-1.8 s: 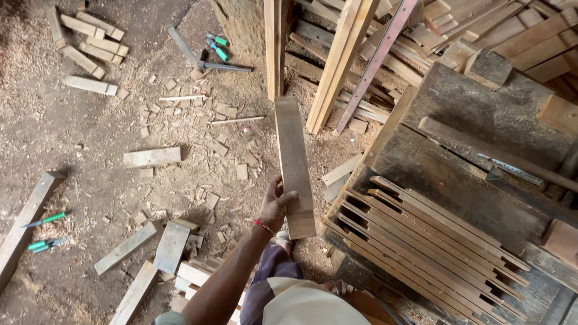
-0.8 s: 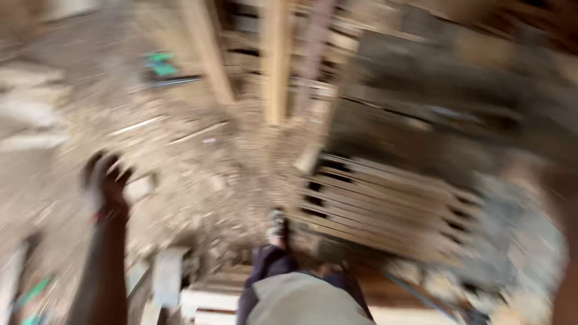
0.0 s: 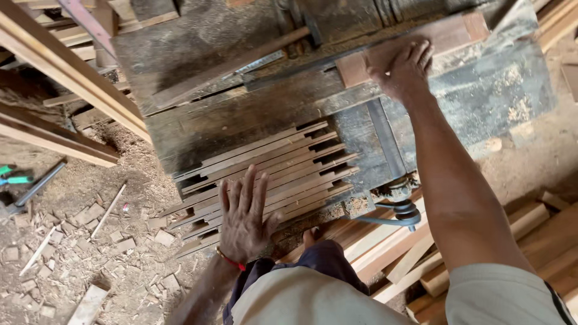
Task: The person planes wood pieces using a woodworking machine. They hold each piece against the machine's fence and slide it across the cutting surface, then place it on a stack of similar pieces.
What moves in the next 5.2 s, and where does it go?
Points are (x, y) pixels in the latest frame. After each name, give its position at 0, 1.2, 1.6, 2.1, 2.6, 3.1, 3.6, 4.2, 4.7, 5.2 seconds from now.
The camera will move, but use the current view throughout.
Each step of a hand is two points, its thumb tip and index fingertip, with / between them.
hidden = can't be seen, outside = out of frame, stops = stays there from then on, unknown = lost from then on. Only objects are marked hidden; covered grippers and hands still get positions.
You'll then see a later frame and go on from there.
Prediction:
reddish wooden plank with tenon ends: (413, 49) (423, 49) (429, 50) (434, 47) (426, 52) (427, 52) (429, 52) (439, 52) (478, 36) (483, 42)
pale yellow wooden plank with tenon ends: (271, 221) (257, 165) (264, 131) (263, 120) (261, 115) (283, 112) (289, 109) (298, 107) (305, 105) (314, 98)
left hand: (277, 209)/(262, 176) (257, 194)/(256, 169) (266, 125)/(270, 107) (276, 131)/(270, 92) (296, 122)/(300, 87) (323, 110)/(325, 77) (332, 107)/(332, 76) (341, 104)/(344, 69) (348, 101)/(350, 68) (352, 99)/(356, 64)
right hand: (371, 73)/(414, 43) (387, 71)/(429, 41) (392, 73)/(435, 41) (394, 70)/(434, 39) (394, 71)/(436, 42) (398, 71)/(442, 40) (402, 67)/(448, 39) (411, 65)/(451, 35) (461, 27)/(464, 28) (483, 23)/(519, 27)

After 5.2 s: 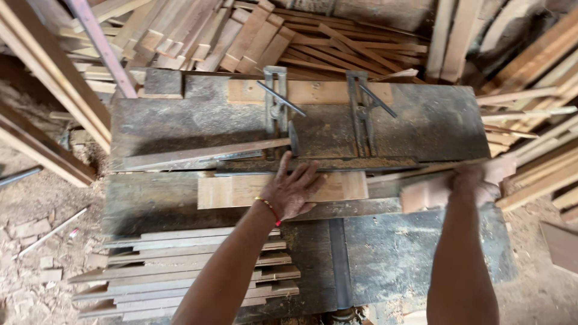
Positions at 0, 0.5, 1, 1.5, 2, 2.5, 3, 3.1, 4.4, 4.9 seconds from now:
reddish wooden plank with tenon ends: (459, 184) (352, 130) (250, 147) (251, 137) (251, 137) (251, 137) (250, 147) (258, 147) outside outside
pale yellow wooden plank with tenon ends: (283, 190) (296, 191) (301, 191) (306, 189) (295, 190) (279, 196) (284, 200) (291, 201) hidden (268, 197)
left hand: (313, 206)/(325, 176) (327, 209)/(338, 180) (325, 207)/(336, 184) (331, 199)/(346, 176) (327, 190)/(338, 171) (313, 174)/(322, 171) (215, 167)/(220, 130) (222, 171)/(235, 135) outside/(13, 320) outside
right hand: (456, 172)/(487, 186) (344, 155)/(346, 130) (258, 159)/(239, 145) (326, 206)/(332, 201) (297, 215)/(328, 190) (242, 215)/(292, 189) (240, 209)/(299, 192) (244, 207)/(303, 191) unknown

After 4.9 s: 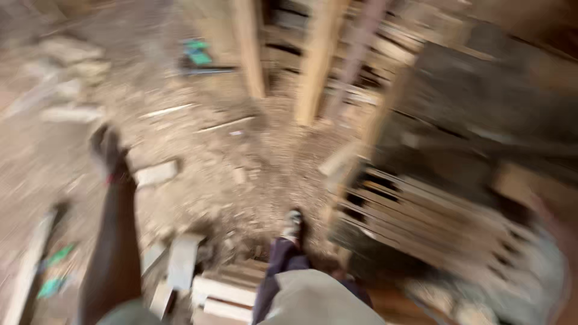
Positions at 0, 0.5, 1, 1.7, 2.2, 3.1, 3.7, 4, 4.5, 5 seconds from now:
pale yellow wooden plank with tenon ends: (533, 190) (575, 206) outside outside outside outside outside outside outside outside
pinkish wooden plank with tenon ends: (420, 248) (420, 248) (409, 245) (415, 252) (428, 164) (439, 165) (435, 160) (445, 165) (478, 177) (490, 182)
left hand: (107, 132)/(104, 129) (359, 169)/(367, 164) (410, 257)/(425, 231) (411, 254)/(416, 237) (438, 156)/(426, 155) (474, 192)/(508, 174) (479, 190)/(508, 169) (495, 194)/(518, 172) (535, 207)/(557, 185) (547, 213)/(567, 192)
right hand: (461, 164)/(521, 165) (518, 192)/outside (531, 188)/outside (553, 194)/outside (557, 208)/outside (566, 214)/outside (570, 212)/outside outside outside outside

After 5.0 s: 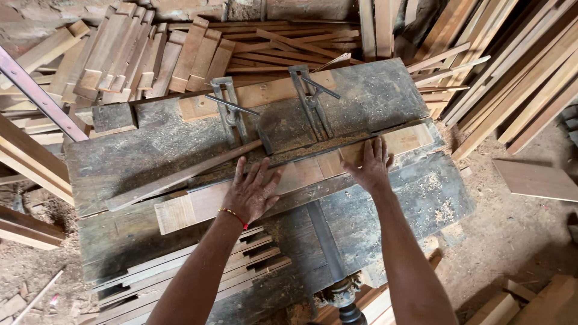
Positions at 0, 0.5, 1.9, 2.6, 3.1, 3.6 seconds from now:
pale yellow wooden plank with tenon ends: (375, 151) (382, 149) (276, 104) (184, 175) (184, 186) (184, 186)
pinkish wooden plank with tenon ends: (240, 196) (247, 194) (263, 186) (263, 184) (263, 197) (258, 197)
left hand: (277, 197)/(279, 172) (286, 195)/(287, 170) (297, 190)/(298, 168) (296, 182)/(297, 161) (289, 186)/(292, 165) (252, 181)/(258, 175)
right hand: (343, 163)/(373, 137) (378, 145)/(405, 147) (287, 134)/(271, 102) (248, 155)/(245, 137) (275, 211)/(280, 192) (217, 223)/(265, 190)

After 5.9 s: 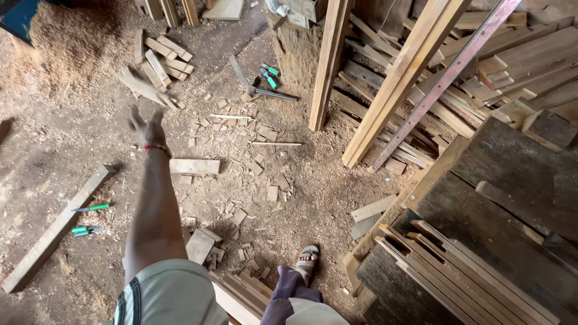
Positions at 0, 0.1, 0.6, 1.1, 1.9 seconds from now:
brown wooden plank with tenon ends: (442, 285) (442, 285) (442, 285) (450, 279) (431, 290)
left hand: (162, 113)/(136, 108) (175, 106)/(150, 95) (375, 213)/(381, 204) (432, 283)/(455, 274) (414, 295)/(446, 275)

